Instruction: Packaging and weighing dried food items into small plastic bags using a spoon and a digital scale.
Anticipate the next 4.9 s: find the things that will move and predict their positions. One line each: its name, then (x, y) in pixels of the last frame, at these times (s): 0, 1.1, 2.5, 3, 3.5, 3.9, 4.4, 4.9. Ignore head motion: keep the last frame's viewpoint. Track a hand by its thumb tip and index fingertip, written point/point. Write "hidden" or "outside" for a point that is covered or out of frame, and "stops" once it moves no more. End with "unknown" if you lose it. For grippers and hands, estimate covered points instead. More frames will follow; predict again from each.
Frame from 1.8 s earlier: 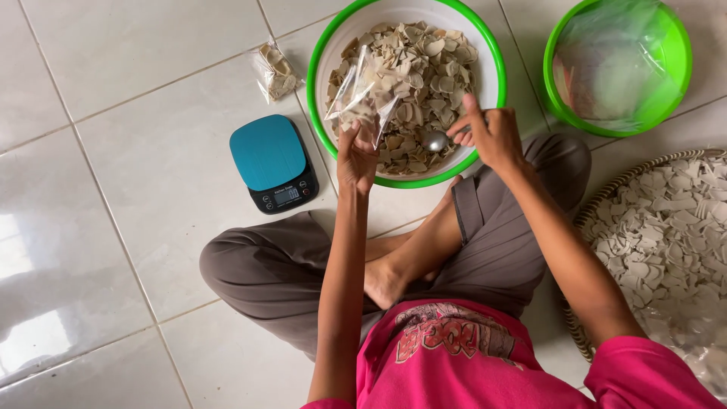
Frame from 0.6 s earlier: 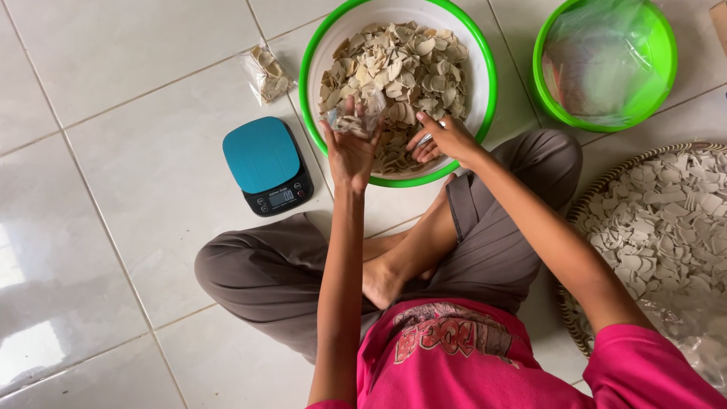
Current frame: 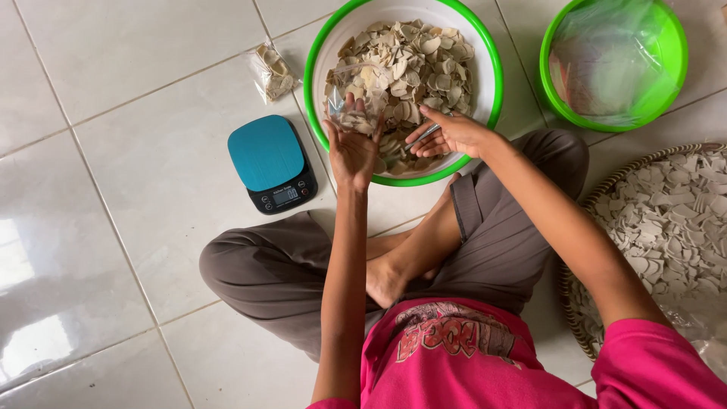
metal spoon: (420, 137) (422, 134) (389, 55) (423, 105) (425, 128) (421, 126) (422, 139) (428, 144)
left hand: (323, 121)/(325, 100) (323, 121)/(326, 99) (350, 121)/(351, 93) (350, 124)/(351, 120) (362, 123)/(343, 98) (363, 119)/(347, 101) (353, 113)/(347, 111) (351, 111)/(346, 111)
right hand: (421, 105)/(408, 141) (411, 110)/(408, 139) (418, 35)/(399, 50) (427, 120)/(429, 119) (443, 113)/(441, 133) (426, 122)/(442, 137) (423, 130)/(430, 148) (421, 124)/(415, 148)

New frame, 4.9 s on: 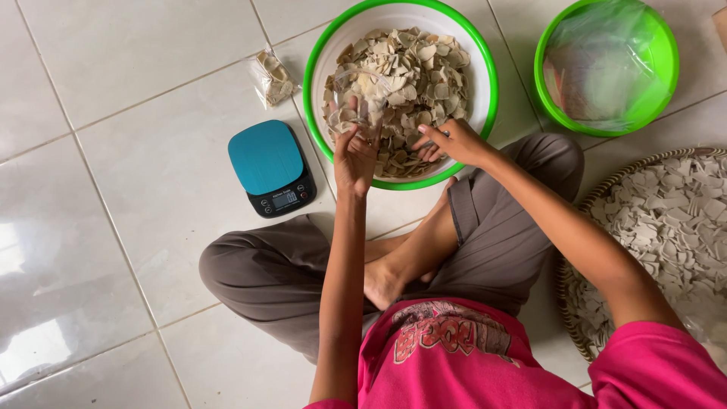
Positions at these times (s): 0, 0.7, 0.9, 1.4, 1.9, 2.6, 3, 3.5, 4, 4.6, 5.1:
metal spoon: (425, 147) (415, 146) (414, 144) (427, 118) (389, 73) (468, 103) (455, 118) (451, 122) (457, 125) (459, 126) (455, 134)
small clear bag of dried chips: (356, 106) (353, 106) (354, 105) (355, 107) (359, 112) (353, 135) (358, 109) (355, 103) (356, 99) (356, 123) (357, 101)
left hand: (348, 113)/(343, 113) (347, 110)/(340, 120) (344, 110)/(338, 113) (347, 124)/(348, 95) (346, 125)/(344, 103) (335, 123)/(339, 101) (346, 121)/(347, 115) (346, 121)/(346, 117) (361, 122)/(347, 107) (347, 123)/(344, 102) (361, 120)/(355, 119)
right hand: (418, 127)/(412, 150) (410, 119)/(405, 148) (411, 117)/(405, 147) (433, 81)/(423, 116) (401, 54)/(387, 69) (512, 73)/(477, 98) (484, 90)/(467, 117) (466, 96)/(459, 124) (483, 99)/(468, 125) (478, 101)/(469, 125) (451, 111)/(449, 137)

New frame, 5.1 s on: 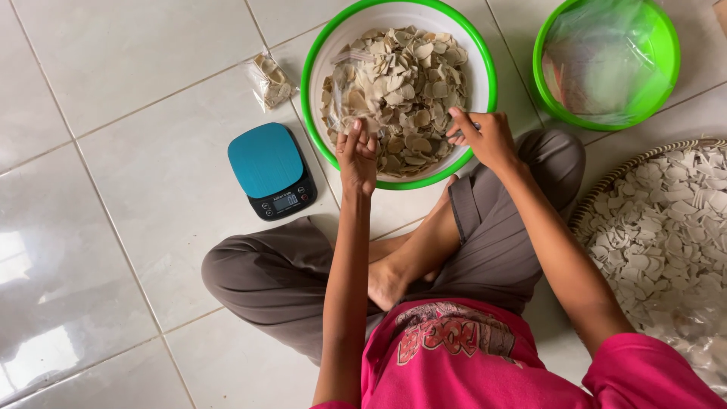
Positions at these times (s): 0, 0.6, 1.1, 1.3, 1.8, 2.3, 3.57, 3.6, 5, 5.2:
metal spoon: (454, 135) (424, 141) (422, 142) (425, 137) (409, 47) (428, 54) (429, 144) (429, 144) (394, 54) (392, 54)
left hand: (360, 124)/(354, 122) (360, 123)/(351, 139) (362, 122)/(349, 138) (357, 127)/(348, 143) (357, 131)/(347, 141) (357, 123)/(363, 126) (355, 116)/(350, 109) (355, 116)/(349, 104) (360, 126)/(348, 101) (356, 128)/(355, 125)
right hand: (450, 112)/(449, 138) (414, 126)/(414, 141) (415, 117)/(417, 142) (422, 107)/(423, 133) outside/(414, 35) (490, 24)/(446, 47) (422, 119)/(419, 146) (422, 119)/(418, 147) (405, 15)/(396, 46) (427, 28)/(401, 48)

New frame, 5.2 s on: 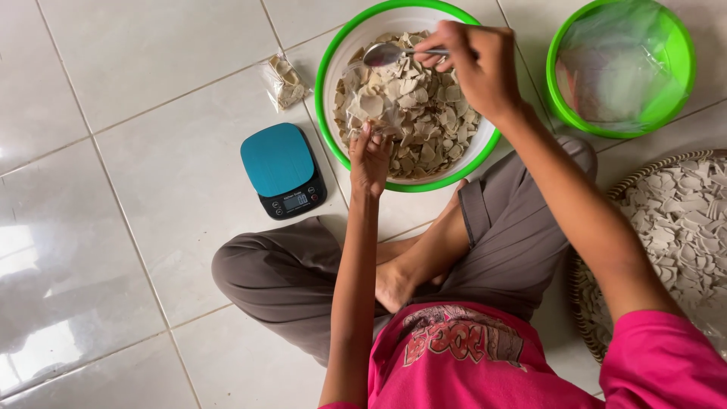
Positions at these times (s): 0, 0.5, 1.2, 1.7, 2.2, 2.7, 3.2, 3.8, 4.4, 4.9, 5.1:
metal spoon: (409, 52) (453, 110) (428, 130) (425, 128) (424, 128) (426, 129) (425, 138) (415, 144) (422, 136) (414, 59) (414, 49)
small clear bag of dried chips: (373, 107) (366, 114) (271, 145) (279, 159) (280, 158) (280, 158) (280, 158) (283, 159) (279, 139) (344, 116) (358, 114)
left hand: (368, 127)/(367, 125) (378, 128)/(350, 110) (281, 146)/(263, 138) (276, 160)/(263, 155) (256, 149)/(231, 146) (255, 154)/(245, 150) (244, 159)/(244, 161) (266, 158)/(261, 160) (255, 149)/(259, 151) (321, 120)/(322, 123) (337, 112)/(336, 113)
right hand: (446, 27)/(418, 47) (499, 101)/(460, 111) (462, 121)/(435, 133) (458, 120)/(432, 133) (458, 120)/(432, 132) (458, 120)/(432, 132) (463, 119)/(434, 137) (438, 113)/(419, 138) (451, 97)/(431, 127) (455, 3)/(425, 49) outside/(425, 37)

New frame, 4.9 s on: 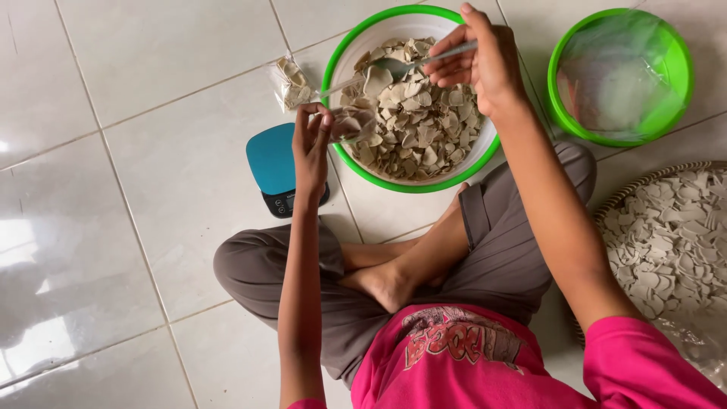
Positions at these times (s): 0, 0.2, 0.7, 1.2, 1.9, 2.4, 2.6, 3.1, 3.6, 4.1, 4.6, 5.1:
metal spoon: (420, 61) (420, 52) (438, 57) (470, 78) (440, 133) (438, 134) (437, 134) (433, 138) (434, 138) (434, 138) (437, 134) (437, 133)
small clear bag of dried chips: (351, 115) (364, 113) (384, 102) (308, 100) (262, 142) (280, 160) (283, 162) (283, 159) (283, 159) (286, 159) (264, 112) (255, 90)
left hand: (329, 117)/(329, 121) (344, 110)/(343, 111) (363, 103)/(360, 104) (288, 115)/(289, 117) (238, 145)/(240, 148) (261, 157)/(261, 159) (264, 159)/(259, 162) (253, 161)/(252, 158) (252, 157)/(253, 155) (271, 152)/(268, 148) (238, 99)/(242, 99) (228, 88)/(230, 88)
right hand: (461, 9)/(431, 52) outside/(431, 41) (482, 25)/(443, 54) (538, 58)/(484, 80) (480, 112)/(449, 132) (477, 112)/(447, 132) stops

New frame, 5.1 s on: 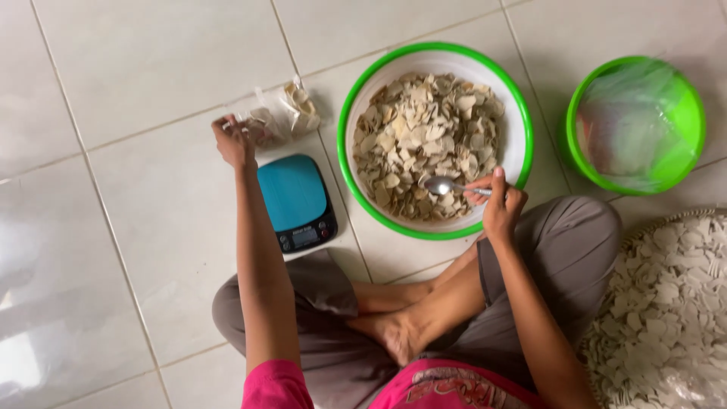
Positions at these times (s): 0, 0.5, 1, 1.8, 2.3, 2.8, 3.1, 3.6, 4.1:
metal spoon: (459, 187) (464, 191) (504, 193) (448, 203) (439, 197) (430, 197) (437, 189) (514, 282) (470, 295)
small empty clear plastic bag: hidden hidden hidden hidden (627, 138) outside outside (498, 257) (465, 241)
left hand: (228, 118)/(230, 118) (249, 120)/(231, 112) (527, 49)/(543, 7) (583, 156)/(584, 155) (599, 139)/(596, 136) outside (714, 156)/outside (487, 265)/(493, 220) (446, 264)/(443, 249)
right hand: (499, 171)/(466, 188) (493, 175)/(467, 192) (528, 178)/(509, 193) (523, 210)/(526, 215) (566, 276)/(564, 277) (502, 182)/(499, 182) (490, 175)/(485, 174) (492, 287)/(481, 237) (445, 250)/(452, 258)

